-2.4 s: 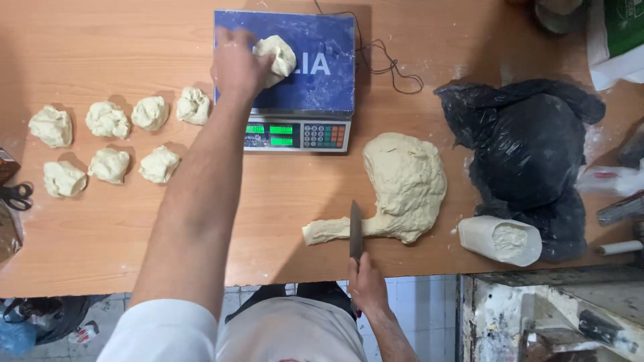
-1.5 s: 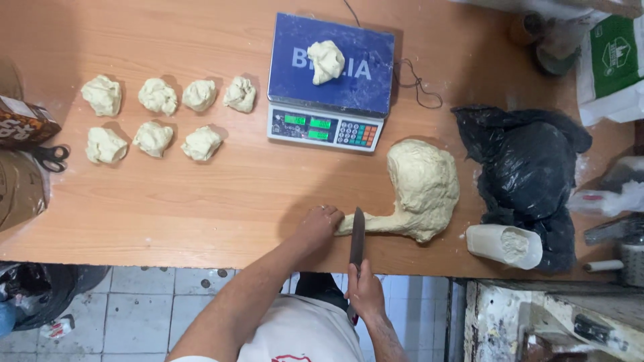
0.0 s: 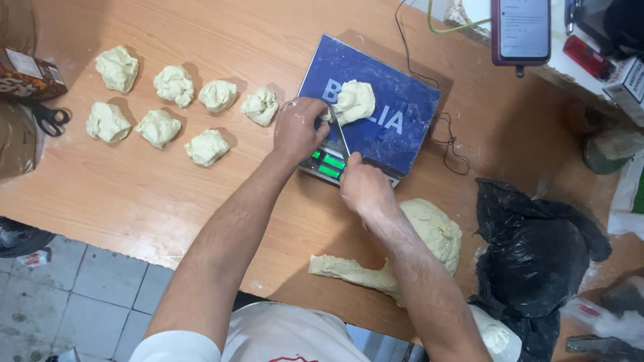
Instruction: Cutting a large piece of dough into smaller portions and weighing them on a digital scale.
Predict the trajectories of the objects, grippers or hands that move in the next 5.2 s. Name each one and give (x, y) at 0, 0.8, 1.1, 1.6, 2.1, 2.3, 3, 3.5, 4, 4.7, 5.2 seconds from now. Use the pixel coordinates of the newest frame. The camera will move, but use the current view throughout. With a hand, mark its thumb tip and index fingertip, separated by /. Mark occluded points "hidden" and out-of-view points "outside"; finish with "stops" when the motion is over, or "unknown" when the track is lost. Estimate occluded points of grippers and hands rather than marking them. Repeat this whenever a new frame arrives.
kitchen knife: (343, 144) (386, 286) (371, 276) (365, 141) (364, 252) (366, 276) (371, 269) (390, 284) (413, 302) (410, 296) (389, 289)
large mass of dough: (431, 239) (429, 264) (431, 258) (430, 253) (430, 253) (430, 253) (459, 261) (459, 262) (459, 262) (449, 257) (442, 254)
small dough portion: (353, 102) (360, 110) (360, 110) (346, 107) (257, 148) (252, 140) (269, 149) stops
small dough portion: hidden hidden hidden hidden hidden hidden hidden (330, 261) (417, 135) (397, 137) (397, 137)
left hand: (325, 123)/(324, 113) (334, 270)/(341, 259) (333, 274)/(337, 261) (317, 102)/(314, 93) (246, 135)/(247, 132) (265, 143)/(239, 126) (359, 280)/(368, 264) (318, 255)/(324, 245) (410, 135)/(409, 99) (389, 290)/(385, 277) (375, 275)/(376, 267)
right hand: (349, 169)/(359, 166) (376, 294)/(377, 300) (363, 287)/(362, 293) (361, 152)/(366, 160) (356, 267)/(357, 275) (362, 291)/(361, 297) (373, 296)/(377, 295) (338, 291)/(343, 289) (407, 316)/(409, 319) (402, 313)/(406, 318) (387, 313)/(394, 312)

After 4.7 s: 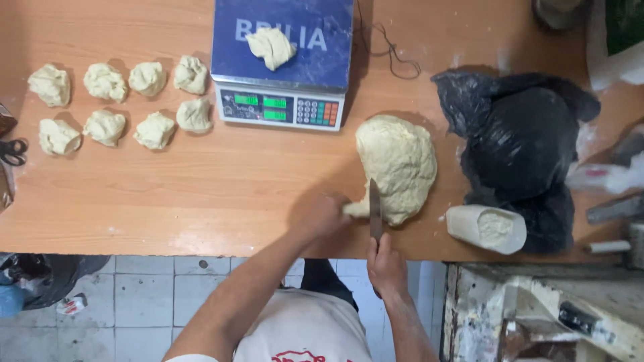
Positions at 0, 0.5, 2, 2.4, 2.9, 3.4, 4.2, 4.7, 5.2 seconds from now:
kitchen knife: (376, 223) (357, 224) (370, 195) (346, 166) (300, 122) (268, 99) (281, 101) (414, 238) (406, 220)
large mass of dough: (396, 169) (394, 171) (400, 175) (400, 175) (400, 175) (400, 175) (400, 175) (405, 175) (406, 178)
small dough portion: (271, 47) (271, 47) (271, 47) (262, 48) (262, 51) (258, 55) (280, 56) stops
left hand: (352, 222)/(348, 211) (336, 212)/(337, 205) (215, 54)/(196, 18) (249, 38)/(248, 0) (253, 63)/(248, 52) (234, 79)/(230, 74) (253, 154)/(250, 158) (380, 217)/(374, 202) (371, 213)/(372, 205)
right hand: (371, 241)/(379, 245) (360, 246)/(368, 244) (364, 209)/(372, 214) (339, 181)/(348, 186) (294, 141)/(306, 144) (283, 119)/(285, 116) (289, 125)/(298, 124) (404, 250)/(408, 257) (400, 235)/(403, 237)

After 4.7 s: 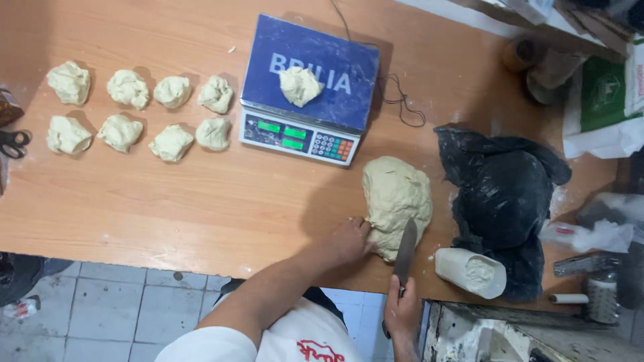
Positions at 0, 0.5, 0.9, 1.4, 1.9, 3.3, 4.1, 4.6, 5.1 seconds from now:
kitchen knife: (402, 266) (397, 250) (365, 258) (352, 258) (360, 258) (359, 225) (314, 176) (299, 220) (338, 237)
small dough portion: (300, 85) (300, 85) (300, 85) (300, 85) (300, 85) (300, 85) (282, 143) (274, 186) (283, 188)
left hand: (373, 244)/(368, 229) (364, 239)/(365, 232) (353, 240)/(353, 230) (341, 232)/(341, 227) (343, 230)/(341, 226) (290, 203)/(298, 201) (235, 114)/(252, 108) (255, 172)/(259, 167) (281, 197)/(271, 166)
right hand: (393, 278)/(396, 284) (391, 263)/(393, 265) (365, 276)/(371, 281) (350, 273)/(358, 272) (353, 274)/(360, 279) (352, 236)/(355, 241) (305, 194)/(310, 196) (300, 225)/(300, 237) (335, 246)/(333, 249)

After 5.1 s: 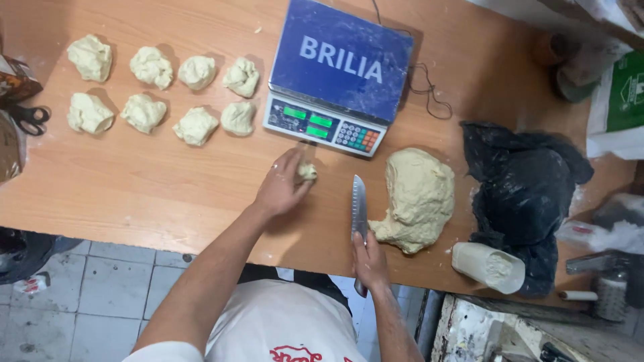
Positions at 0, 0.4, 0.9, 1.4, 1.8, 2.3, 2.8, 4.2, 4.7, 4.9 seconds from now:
kitchen knife: (359, 225) (359, 240) (314, 216) (317, 227) (427, 241) (442, 179) (422, 167) (454, 247) (445, 246) (425, 204)
large mass of dough: (418, 200) (418, 200) (418, 200) (418, 200) (418, 200) (443, 192) (432, 185) (426, 196) (432, 198) (432, 199)
small dough portion: (305, 173) (269, 164) (191, 157) (77, 115) hidden hidden hidden hidden hidden hidden
left hand: (305, 181)/(296, 149) (272, 170)/(268, 154) (186, 166)/(174, 151) (113, 137)/(92, 103) (370, 240)/(374, 209) (421, 173)/(411, 148) (407, 162)/(409, 143) (418, 166)/(404, 145) (411, 206)/(412, 180) (394, 203)/(392, 187)
right hand: (356, 234)/(353, 236) (357, 247)/(356, 242) (312, 224)/(312, 231) (311, 228)/(315, 240) (419, 256)/(423, 261) (439, 211)/(447, 201) (424, 186)/(426, 184) (452, 269)/(459, 276) (444, 264)/(451, 266) (431, 227)/(433, 228)

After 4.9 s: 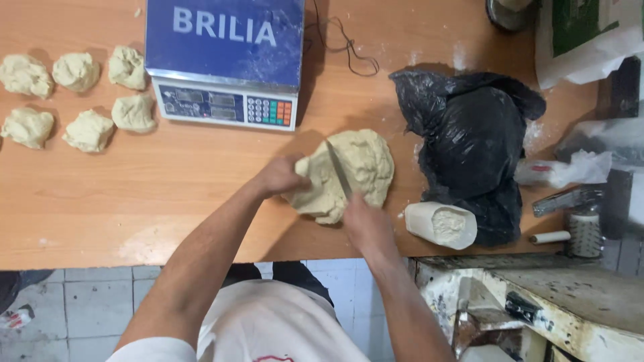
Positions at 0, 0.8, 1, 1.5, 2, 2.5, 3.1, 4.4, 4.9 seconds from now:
kitchen knife: (343, 181) (354, 183) (352, 191) (328, 254) (324, 264) (288, 257) (239, 257) (145, 202) (209, 253)
large mass of dough: (347, 174) (321, 169) (339, 169) (354, 193) (326, 178) (308, 186) (293, 192) (283, 184) (285, 190)
small dough portion: hidden hidden hidden hidden hidden hidden hidden (70, 221) (73, 153)
left hand: (308, 186)/(309, 168) (256, 226)/(253, 190) (181, 216)/(168, 183) (288, 213)/(287, 191) (234, 234)/(224, 196) (181, 251)/(184, 203) (122, 234)/(115, 209) (107, 229)/(99, 207) (105, 157)/(121, 126)
right hand: (351, 204)/(357, 205) (367, 207)/(375, 214) (357, 222)/(367, 220) (324, 271)/(335, 276) (319, 290)/(329, 289) (284, 281)/(295, 280) (237, 280)/(249, 280) (148, 230)/(160, 223) (201, 274)/(215, 274)

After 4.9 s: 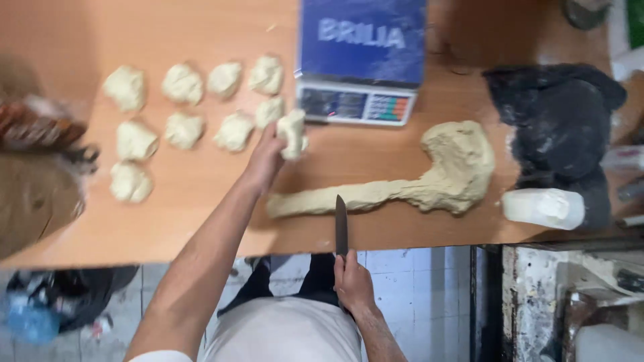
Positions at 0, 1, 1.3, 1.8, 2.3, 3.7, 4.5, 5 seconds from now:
kitchen knife: (341, 238) (381, 193) (371, 210) (390, 108) (398, 176) (362, 284) (366, 257) (332, 218)
large mass of dough: (453, 169) (464, 165) (466, 174) (464, 167) (464, 167) (455, 177) (448, 172) (456, 165)
small dough portion: (292, 134) (375, 39) (375, 39) (375, 39) (292, 133) (187, 178) stops
left hand: (285, 144)/(292, 119) (288, 220)/(288, 196) (286, 219)/(289, 203) (343, 123)/(330, 109) (286, 128)/(289, 120) (308, 238)/(295, 196) (319, 221)/(321, 208) (320, 224)/(322, 204)
right hand: (339, 257)/(345, 259) (379, 210)/(386, 213) (365, 226)/(368, 230) (384, 118)/(386, 123) (395, 192)/(399, 200) (355, 296)/(356, 304) (361, 269)/(365, 277) (334, 242)/(341, 244)

